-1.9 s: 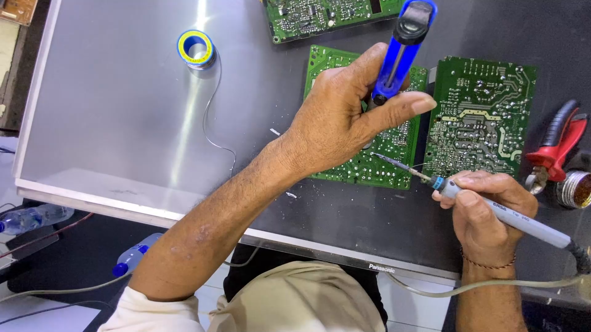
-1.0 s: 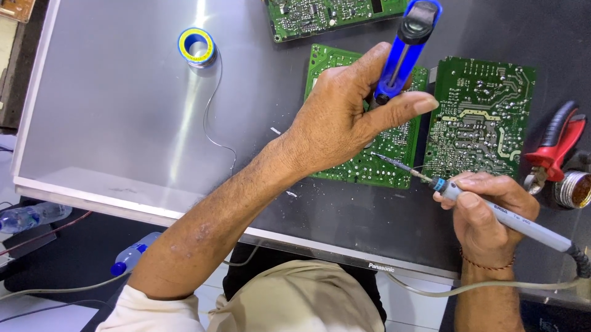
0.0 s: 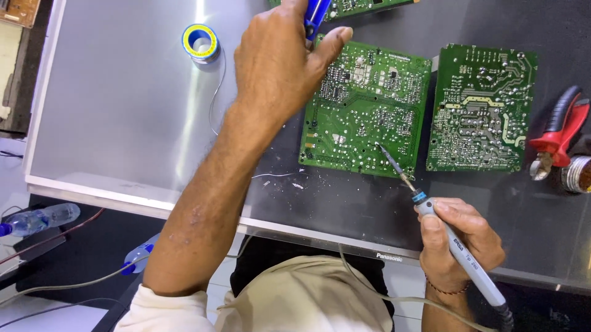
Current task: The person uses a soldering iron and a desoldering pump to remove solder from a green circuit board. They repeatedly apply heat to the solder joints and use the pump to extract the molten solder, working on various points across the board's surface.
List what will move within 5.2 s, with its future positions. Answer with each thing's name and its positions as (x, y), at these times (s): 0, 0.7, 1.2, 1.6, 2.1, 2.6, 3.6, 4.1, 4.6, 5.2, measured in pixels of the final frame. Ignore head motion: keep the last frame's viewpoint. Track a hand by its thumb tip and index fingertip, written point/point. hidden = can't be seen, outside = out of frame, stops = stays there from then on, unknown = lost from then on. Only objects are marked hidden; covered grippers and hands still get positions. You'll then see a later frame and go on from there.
grey soldering iron: (446, 234) (445, 233) (444, 233) (448, 233) (466, 220) (465, 220) (444, 232) (443, 233) (469, 218) (447, 231)
blue and silver desoldering pump: (311, 26) (304, 47) (304, 51) stops
left hand: (349, 32)/(313, 17) (332, 71)/(315, 17) (328, 75)/(304, 51) (327, 76)/(302, 55) (328, 76)/(307, 54) (327, 76)/(307, 48) (327, 78)/(303, 58) (328, 78)/(300, 60) stops
right hand: (429, 214)/(439, 210) (428, 214)/(437, 208) (427, 215)/(438, 210) (431, 212)/(440, 207) (452, 204)/(456, 198) (451, 203)/(455, 200) (429, 214)/(439, 209) (427, 215)/(437, 209) (458, 197)/(454, 193) (433, 209)/(440, 206)

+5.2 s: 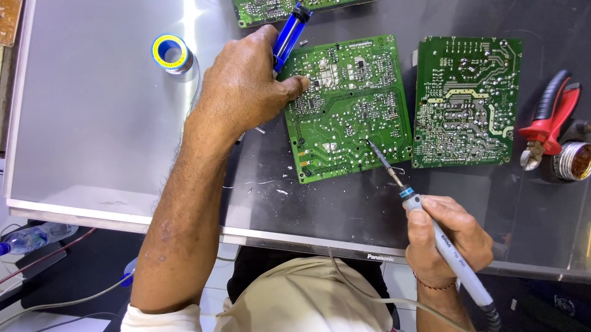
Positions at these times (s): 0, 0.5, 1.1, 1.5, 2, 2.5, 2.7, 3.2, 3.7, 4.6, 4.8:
grey soldering iron: (434, 231) (430, 232) (436, 229) (444, 225) stops
blue and silver desoldering pump: (279, 57) (278, 58) (279, 57) (279, 57) (277, 58) (276, 58) (276, 58) (324, 31) (397, 19) (363, 17) (366, 35)
left hand: (303, 82)/(271, 66) (304, 83)/(271, 66) (304, 81)/(271, 67) (306, 82)/(271, 70) (306, 82)/(271, 70) (305, 81)/(272, 71) (312, 80)/(278, 67) outside/(341, 13) outside/(401, 56) outside/(386, 10) outside/(394, 8)
right hand: (418, 208)/(427, 205) (415, 213)/(425, 206) (420, 207)/(428, 205) (426, 203)/(433, 197) (429, 199)/(433, 194) (429, 199)/(435, 195) (430, 197)/(435, 194) (426, 199)/(433, 195) (426, 198)/(431, 194) (430, 200)/(433, 195) (430, 201)/(436, 196)

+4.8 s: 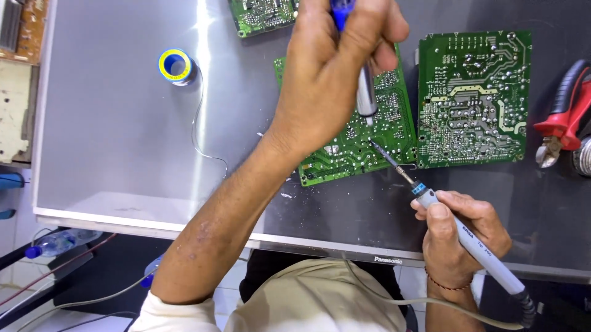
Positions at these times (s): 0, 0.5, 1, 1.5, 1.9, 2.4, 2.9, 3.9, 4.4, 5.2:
blue and silver desoldering pump: (353, 41) (374, 52) (374, 55) (378, 57) (379, 58) (381, 59) (386, 58) (378, 54) (377, 53) (370, 50)
left hand: outside/(380, 13) (408, 45)/(400, 11) (411, 46)/(400, 20) (411, 50)/(400, 24) (412, 54)/(405, 19) (416, 60)/(403, 39) (418, 59)/(411, 14) (409, 54)/outside (407, 51)/outside (403, 41)/(390, 38)

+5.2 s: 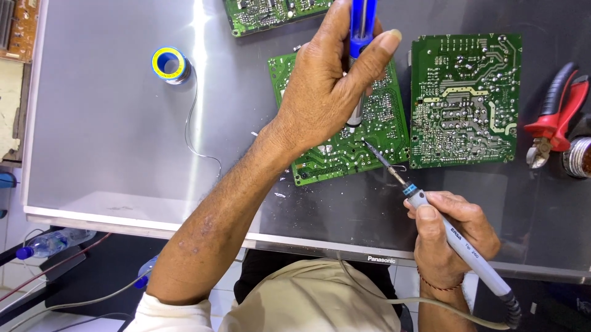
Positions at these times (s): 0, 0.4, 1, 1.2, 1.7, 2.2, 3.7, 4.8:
grey soldering iron: (442, 225) (443, 228) (442, 226) (441, 227) (442, 227) (430, 233) stops
blue and silver desoldering pump: (360, 50) (360, 55) (360, 60) (361, 59) stops
left hand: (391, 41)/(380, 39) (393, 47)/(374, 48) (391, 53)/(369, 54) (392, 52)/(368, 56) (391, 55)/(370, 55) (396, 54)/(371, 53) (392, 54)/(367, 59) (395, 57)/(371, 60)
right hand: (424, 204)/(429, 201) (426, 207)/(432, 204) (423, 206)/(431, 203) (422, 206)/(429, 204) (423, 207)/(430, 203) (411, 214)/(421, 208) (420, 212)/(428, 208) (417, 212)/(425, 206)

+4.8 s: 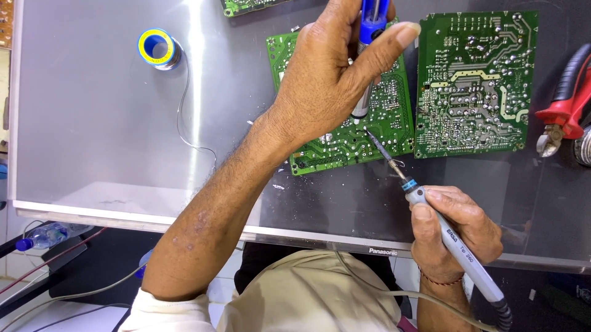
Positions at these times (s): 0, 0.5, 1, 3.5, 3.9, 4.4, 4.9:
grey soldering iron: (440, 225) (441, 225) (441, 224) (545, 131) (536, 146) (524, 152) (506, 156)
blue and silver desoldering pump: (370, 40) (369, 39) (370, 40) hidden (267, 173) (280, 182) (202, 92)
light green circuit board: (371, 114) (371, 114) (371, 114) (371, 114) (371, 114) (336, 111) (327, 119)
left hand: (406, 35)/(377, 38) (406, 35)/(381, 32) (406, 36)/(383, 30) outside (314, 188)/(271, 110) (300, 189)/(289, 139) (241, 125)/(256, 44)
right hand: (422, 204)/(431, 197) (423, 205)/(432, 198) (423, 202)/(432, 197) (555, 133)/(542, 115) (533, 135)/(534, 121) (510, 136)/(508, 124) (499, 149)/(492, 142)

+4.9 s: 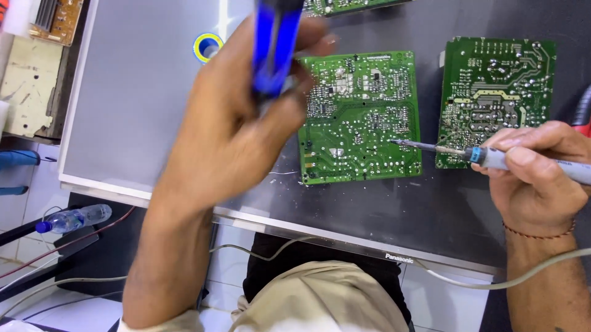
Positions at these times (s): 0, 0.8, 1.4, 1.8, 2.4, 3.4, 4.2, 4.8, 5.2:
grey soldering iron: (525, 163) (473, 168) (461, 172) (461, 171) (460, 172) (463, 169) (454, 200) (455, 198) (449, 205)
blue and silver desoldering pump: (272, 69) (339, 47) (344, 52) stops
left hand: (298, 101)/(322, 32) (380, 44)/(353, 57) (376, 52)/(355, 45) (378, 51)/(376, 17) (374, 51)/(353, 44) (376, 52)/(352, 47) (376, 55)/(356, 47) (378, 55)/(352, 47) (377, 54)/(356, 44)
right hand: (517, 156)/(511, 150) (462, 162)/(457, 152) (447, 166)/(442, 156) (443, 164)/(440, 156) (443, 166)/(439, 156) (446, 160)/(444, 155) (434, 187)/(438, 182) (436, 188)/(441, 180) (426, 196)/(433, 185)

